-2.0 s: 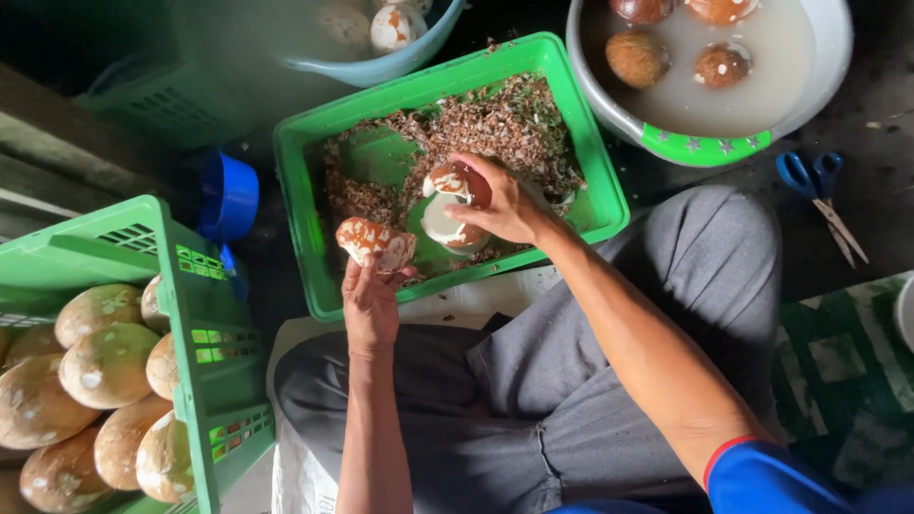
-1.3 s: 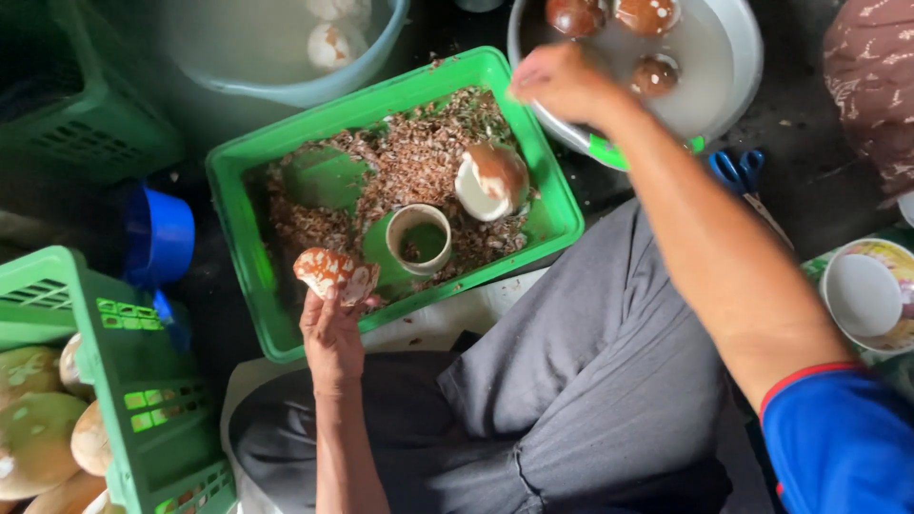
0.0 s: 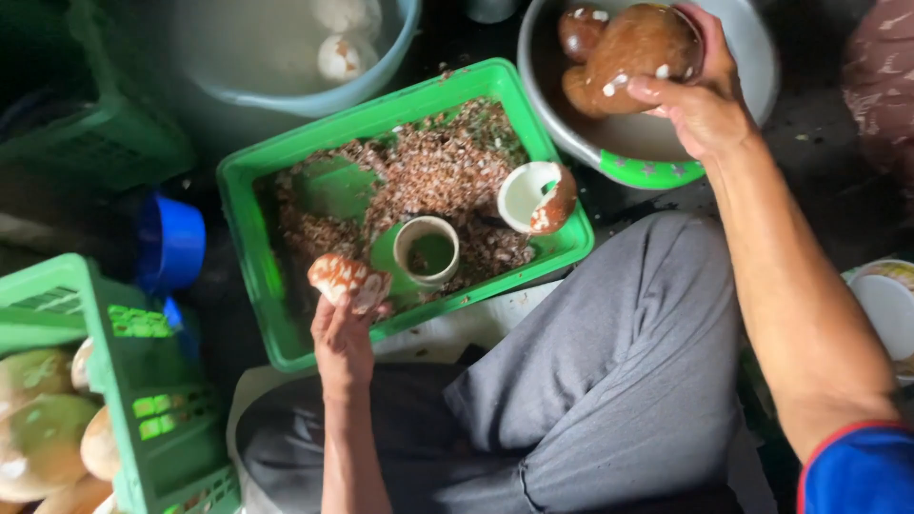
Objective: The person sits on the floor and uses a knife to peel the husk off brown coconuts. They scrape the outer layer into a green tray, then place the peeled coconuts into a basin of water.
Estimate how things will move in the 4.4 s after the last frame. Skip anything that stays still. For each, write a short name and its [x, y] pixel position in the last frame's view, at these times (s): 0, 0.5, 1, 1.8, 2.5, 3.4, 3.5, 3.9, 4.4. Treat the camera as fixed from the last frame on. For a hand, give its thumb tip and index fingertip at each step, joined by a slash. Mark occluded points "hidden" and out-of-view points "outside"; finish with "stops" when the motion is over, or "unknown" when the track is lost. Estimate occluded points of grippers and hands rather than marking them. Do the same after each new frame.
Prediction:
small half-peeled coconut piece: [348, 281] [347, 290] [357, 282] [397, 220] [401, 247] [398, 253] [400, 249] [396, 250] [391, 259]
whole brown coconut: [643, 54] [411, 246] [415, 254] [425, 278] stops
dark peeling knife: hidden hidden hidden hidden hidden [429, 177] [414, 180] [390, 210] [360, 254]
left hand: [347, 297]/[353, 279] [340, 301]/[347, 290] [347, 295]/[353, 278] [419, 233]/[389, 201] [440, 272]/[418, 213] [438, 276]/[377, 208] [441, 269]/[380, 205] [434, 274]/[380, 206] [437, 266]/[385, 210]
right hand: [636, 87]/[673, 9] [390, 282]/[422, 194] [416, 296]/[432, 197] [492, 229]/[491, 211] [453, 214]/[474, 235] [467, 211]/[457, 168] [447, 224]/[435, 173] [417, 231]/[404, 197] [383, 251]/[375, 242]

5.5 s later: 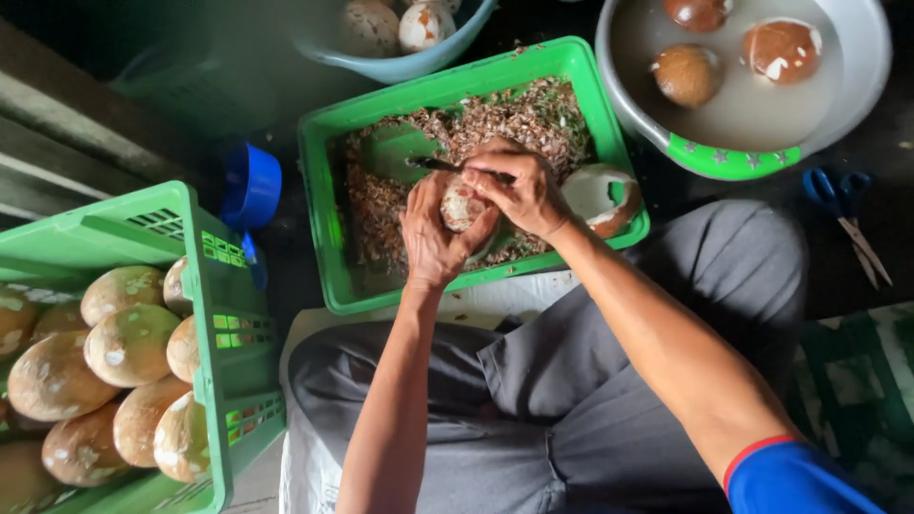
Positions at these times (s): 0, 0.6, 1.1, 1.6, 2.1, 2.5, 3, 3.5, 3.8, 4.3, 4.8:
dark peeling knife: [457, 168] [434, 199] [467, 161] [466, 165] [470, 177] [448, 164] [451, 175] [476, 163] [450, 194] [450, 160] [476, 157]
left hand: [496, 220]/[451, 173] [502, 227]/[455, 171] [495, 223]/[437, 172] [489, 232]/[449, 163] [495, 220]/[446, 164] [493, 218]/[449, 165] [486, 221]/[448, 171] [482, 235]/[450, 151] [492, 224]/[461, 175] [495, 216]/[464, 179] [485, 225]/[440, 181]
right hand: [464, 176]/[459, 170] [449, 200]/[447, 198] [476, 170]/[467, 171] [479, 175]/[471, 173] [475, 189]/[474, 182] [462, 175]/[456, 174] [468, 190]/[464, 181] [485, 183]/[479, 180] [458, 198]/[456, 192] [460, 171]/[460, 156] [483, 175]/[482, 174]

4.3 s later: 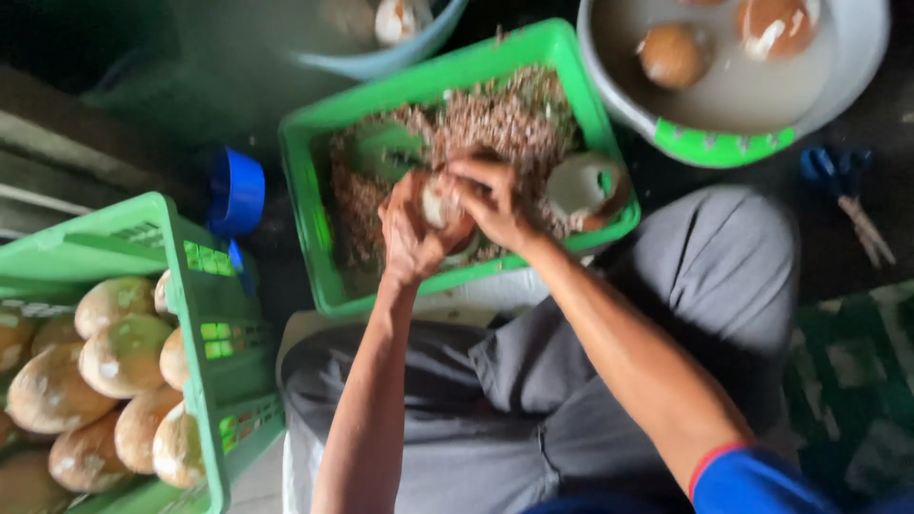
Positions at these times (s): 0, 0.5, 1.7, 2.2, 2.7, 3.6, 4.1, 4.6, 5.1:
dark peeling knife: [426, 167] [450, 162] [389, 219] [428, 166] [405, 167] [427, 175] [455, 163] [457, 167] [433, 183]
left hand: [475, 220]/[442, 184] [465, 231]/[417, 188] [463, 239]/[447, 197] [460, 220]/[416, 183] [466, 222]/[420, 181] [466, 222]/[421, 181] [460, 230]/[405, 202] [475, 222]/[419, 166] [473, 220]/[423, 171]
right hand: [436, 177]/[435, 162] [459, 180]/[458, 179] [407, 221]/[403, 214] [440, 181]/[434, 176] [416, 168]/[419, 167] [440, 189]/[436, 177] [471, 168]/[467, 176] [465, 173]/[465, 183] [452, 197]/[452, 195]

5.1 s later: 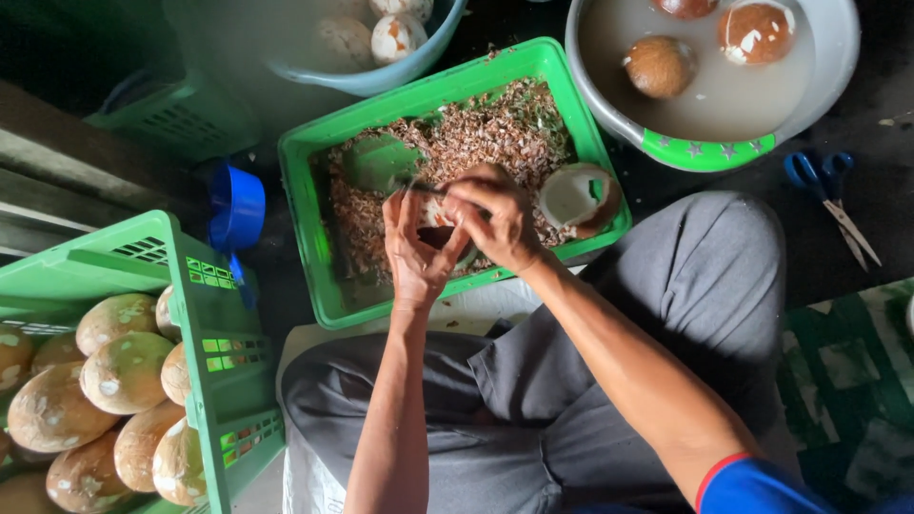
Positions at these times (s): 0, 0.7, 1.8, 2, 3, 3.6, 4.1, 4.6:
dark peeling knife: [431, 188] [448, 177] [477, 159] [441, 188] [418, 205] [447, 169] [453, 164] hidden
left hand: [470, 225]/[422, 177] [475, 225]/[429, 185] [463, 245]/[409, 167] [472, 239]/[423, 176] [473, 239]/[428, 175] [461, 260]/[413, 157] [465, 239]/[414, 188] [462, 236]/[416, 193]
right hand: [450, 203]/[450, 201] [455, 186]/[455, 175] [490, 162]/[485, 160] [454, 200]/[450, 197] [436, 205]/[429, 205] [456, 181]/[452, 182] [470, 168]/[466, 175] [437, 195]/[435, 189]

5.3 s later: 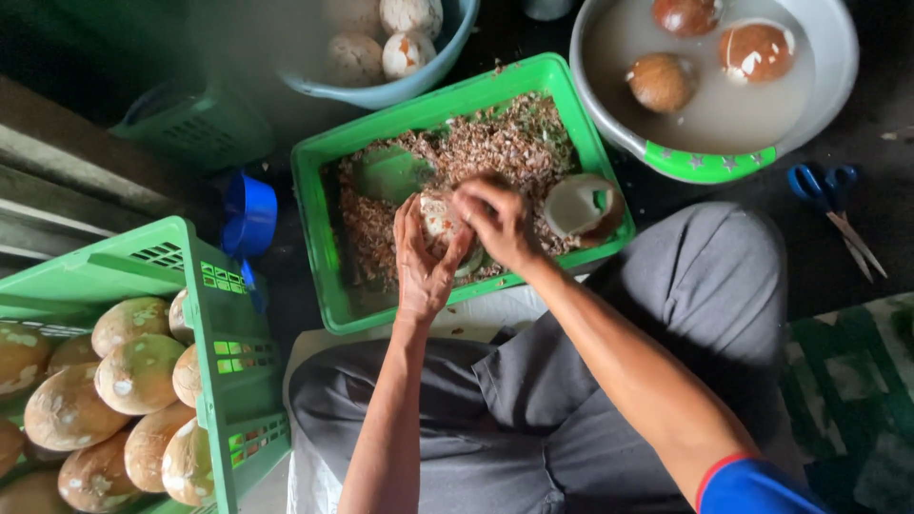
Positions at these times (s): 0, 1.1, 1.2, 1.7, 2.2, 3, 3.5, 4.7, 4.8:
small half-peeled coconut piece: [438, 218] [712, 85] [712, 85] [714, 85] [716, 86] hidden hidden hidden hidden
dark peeling knife: hidden [521, 197] [521, 197] [521, 197] [521, 197] hidden hidden [518, 92] [520, 77]
left hand: [465, 238]/[424, 200] [639, 143]/[618, 100] [663, 134]/[639, 109] [648, 138]/[635, 152] [400, 166]/[405, 166] [357, 241]/[359, 246] [357, 249]/[356, 253] [606, 230]/[595, 228] [578, 222]/[577, 211]
right hand: [455, 202]/[452, 195] [723, 72]/[730, 78] [703, 116]/[701, 116] [696, 120]/[708, 121] [719, 85]/[746, 97] [480, 81]/[480, 85] [505, 240]/[509, 232] [557, 78]/[542, 107] [559, 70]/[545, 103]

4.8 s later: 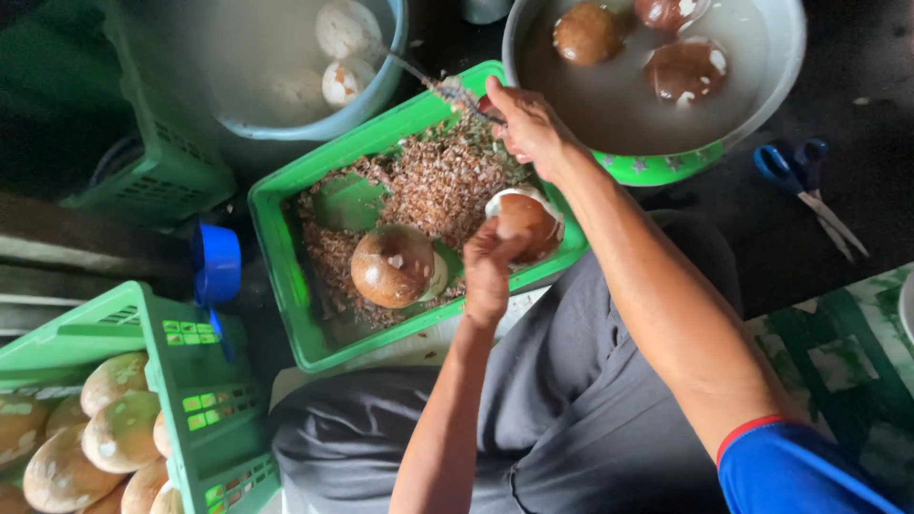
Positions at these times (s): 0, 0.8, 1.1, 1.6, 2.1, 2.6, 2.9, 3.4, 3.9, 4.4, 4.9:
broken hollow coconut: [523, 224] [357, 262] [396, 244] [378, 251] [376, 246] [372, 252] [368, 254] [373, 251] [372, 248] [381, 251] [385, 250]
dark peeling knife: [448, 91] [474, 178] [469, 181] [461, 186] [451, 193] [451, 193] [451, 193] [451, 193] [451, 193] [451, 193] hidden
left hand: [528, 233]/[526, 222] [296, 261]/[316, 240] [353, 221]/[366, 201] [325, 203]/[375, 203] [344, 211]/[361, 226] [338, 227]/[353, 251] [335, 232]/[352, 257] [331, 234]/[346, 259] [340, 228]/[354, 249] [344, 227]/[367, 228] [432, 259]/[343, 216]
right hand: [487, 80]/[481, 113] [459, 157]/[475, 133] [421, 264]/[357, 176] [418, 298]/[353, 194] [380, 291]/[352, 197] [363, 299]/[342, 202] [347, 296]/[340, 202] [360, 293]/[352, 204] [361, 272]/[354, 202] [369, 259]/[366, 209] [422, 163]/[399, 158]

